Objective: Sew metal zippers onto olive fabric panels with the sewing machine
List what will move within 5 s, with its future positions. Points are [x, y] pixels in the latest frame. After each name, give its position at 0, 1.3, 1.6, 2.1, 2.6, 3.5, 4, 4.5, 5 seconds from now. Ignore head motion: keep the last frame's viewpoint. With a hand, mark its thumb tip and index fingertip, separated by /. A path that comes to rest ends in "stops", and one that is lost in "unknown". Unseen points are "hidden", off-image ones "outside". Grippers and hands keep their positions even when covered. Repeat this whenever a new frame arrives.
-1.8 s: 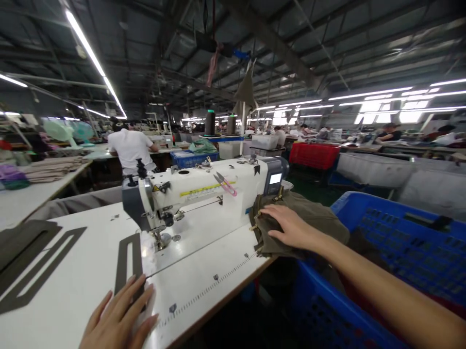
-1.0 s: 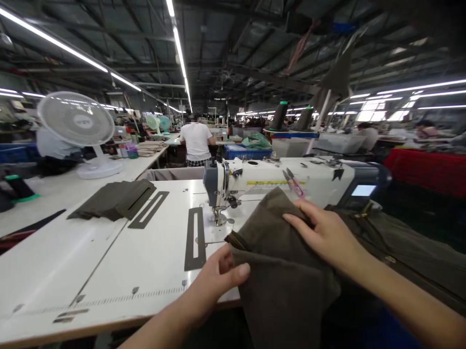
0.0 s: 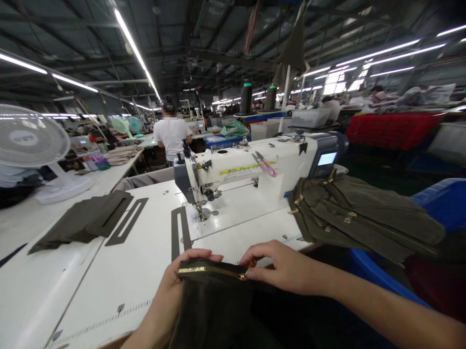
olive fabric pocket panel with gold zipper: [216, 305] [256, 278] [255, 217] [243, 240] [245, 236] [240, 237] [241, 236] [238, 240] [236, 247]
olive slotted zipper frame strip: [180, 231] [180, 231] [180, 231] [180, 231] [180, 231] [180, 231] [178, 241] [185, 271] [192, 259]
left hand: [212, 270]/[209, 257] [220, 237]/[228, 263] [216, 205]/[225, 196] [236, 268]/[222, 235] [233, 265]/[220, 220] [233, 270]/[219, 220] [190, 278]/[181, 232] [172, 323]/[185, 267] [178, 256]/[186, 241]
right hand: [248, 274]/[241, 273] [276, 243]/[277, 256] [308, 250]/[277, 229] [250, 220]/[251, 219] [243, 204]/[247, 207] [241, 244]/[240, 218] [226, 228]/[216, 225] [229, 226]/[217, 235] [221, 231]/[210, 224]

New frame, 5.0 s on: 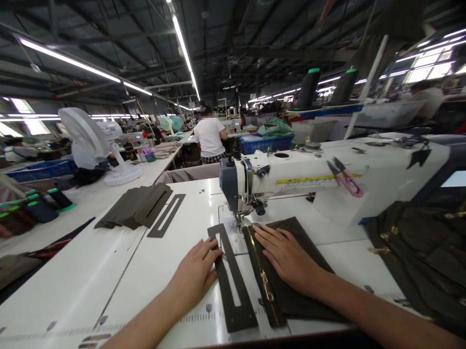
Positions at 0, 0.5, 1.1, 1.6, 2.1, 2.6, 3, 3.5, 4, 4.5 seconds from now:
olive fabric pocket panel with gold zipper: [288, 276] [296, 288] [297, 269] [301, 252] [301, 256] [293, 247] [285, 235] [287, 237] [285, 249] [284, 245]
olive slotted zipper frame strip: [230, 274] [256, 286] [260, 286] [246, 262] [254, 276] [253, 272] [251, 260] [253, 262] [254, 270] [251, 257]
left hand: [215, 267]/[225, 251] [242, 256]/[250, 244] [244, 253]/[252, 248] [242, 253]/[251, 237] [243, 255]/[255, 249] [240, 256]/[252, 245] [242, 241]/[250, 234] [242, 239]/[251, 235] [243, 242]/[252, 235] [240, 239]/[249, 233]
right hand: [266, 250]/[253, 236] [267, 266]/[254, 241] [261, 261]/[249, 235] [259, 255]/[251, 230] [263, 263]/[251, 239] [262, 260]/[247, 238] [259, 248]/[245, 230] stops

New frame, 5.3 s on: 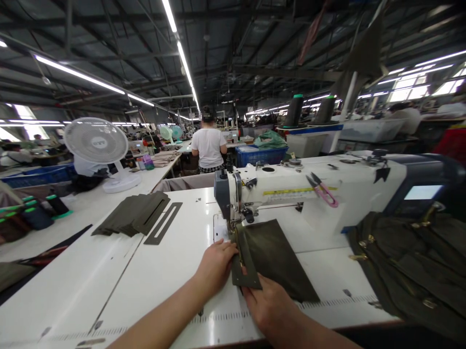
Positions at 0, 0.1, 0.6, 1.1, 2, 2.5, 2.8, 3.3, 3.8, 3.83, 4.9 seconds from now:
olive fabric pocket panel with gold zipper: [275, 257] [274, 258] [272, 249] [267, 236] [263, 226] [265, 229] [267, 230] [267, 230] [265, 230] [265, 230] [263, 221]
olive slotted zipper frame strip: [244, 257] [244, 258] [244, 252] [240, 241] [236, 231] [238, 235] [239, 234] [240, 234] [241, 239] [242, 239] [238, 228]
left hand: [234, 258]/[241, 257] [235, 261]/[241, 259] [234, 256]/[241, 251] [233, 243]/[240, 243] [223, 247]/[223, 252] [239, 252]/[237, 259] [237, 251]/[238, 257] [238, 257]/[235, 262] [234, 257]/[240, 254] [235, 256]/[240, 254] [231, 235]/[234, 240]
right hand: [248, 291]/[237, 283] [248, 292]/[235, 285] [247, 281]/[239, 277] [244, 259]/[236, 259] [243, 237]/[239, 242] [245, 233]/[242, 236] [243, 231]/[243, 234] [248, 231]/[246, 234] [252, 252]/[242, 252] [252, 252]/[242, 252] [247, 232]/[243, 239]

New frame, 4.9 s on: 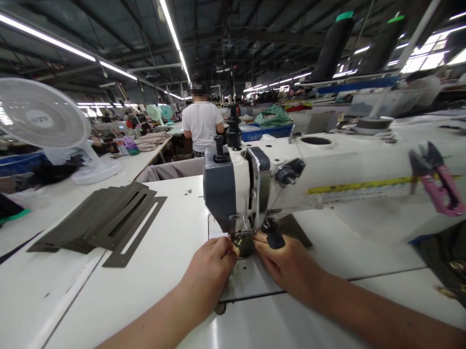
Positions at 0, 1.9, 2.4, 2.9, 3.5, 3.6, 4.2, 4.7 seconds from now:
olive fabric pocket panel with gold zipper: [285, 231] [292, 301] [292, 288] [312, 312] [297, 311] [296, 312] [297, 305] [296, 305]
olive slotted zipper frame strip: [244, 240] [280, 273] [283, 251] [281, 248] [288, 243] [287, 244] [292, 243] [289, 239]
left hand: [234, 254]/[238, 259] outside outside/[361, 337] [246, 282]/[253, 281] [236, 262]/[241, 258] [237, 264]/[243, 256] [240, 264]/[241, 259] [240, 255]/[239, 258]

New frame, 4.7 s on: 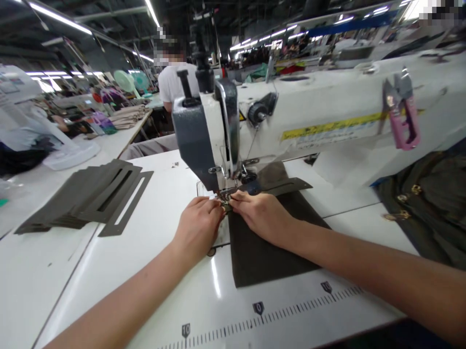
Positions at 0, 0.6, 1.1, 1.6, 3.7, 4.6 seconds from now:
olive fabric pocket panel with gold zipper: [271, 240] [268, 237] [271, 232] [239, 275] [285, 253] [287, 254]
olive slotted zipper frame strip: [268, 192] [267, 188] [257, 189] [259, 249] [244, 257] [249, 260]
left hand: [224, 210]/[224, 213] [222, 207]/[222, 211] [216, 210]/[220, 211] [233, 246]/[244, 238] [226, 247]/[237, 232] [228, 247]/[234, 235]
right hand: [236, 207]/[230, 208] [236, 204]/[229, 206] [248, 202]/[244, 193] [273, 255]/[276, 271] [255, 193]/[250, 196] [248, 206]/[242, 201]

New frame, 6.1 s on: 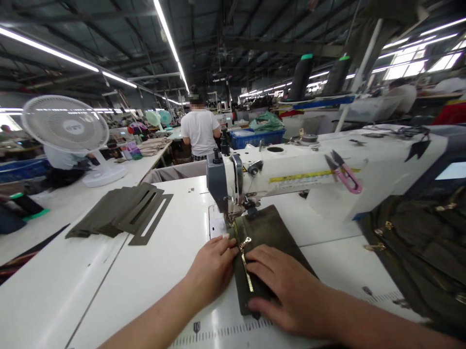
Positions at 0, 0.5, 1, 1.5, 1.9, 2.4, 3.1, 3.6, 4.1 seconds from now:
olive fabric pocket panel with gold zipper: [273, 247] [275, 250] [272, 236] [266, 225] [264, 222] [264, 229] [263, 220] [261, 221] [262, 216]
olive slotted zipper frame strip: [247, 265] [245, 259] [242, 242] [239, 234] [239, 234] [239, 240] [237, 228] [236, 227] [236, 222]
left hand: [230, 259]/[243, 252] [233, 258]/[243, 254] [232, 243]/[243, 241] [229, 235]/[234, 235] [225, 234]/[232, 235] [227, 246]/[236, 242] [228, 235]/[236, 233] [232, 243]/[237, 243] [232, 234]/[237, 235]
right hand: [252, 291]/[245, 267] [258, 282]/[239, 273] [250, 262]/[237, 255] [241, 255]/[234, 247] [238, 221]/[242, 223] [245, 265]/[235, 241] [241, 245]/[234, 229] [247, 242]/[238, 238] [243, 234]/[235, 229]

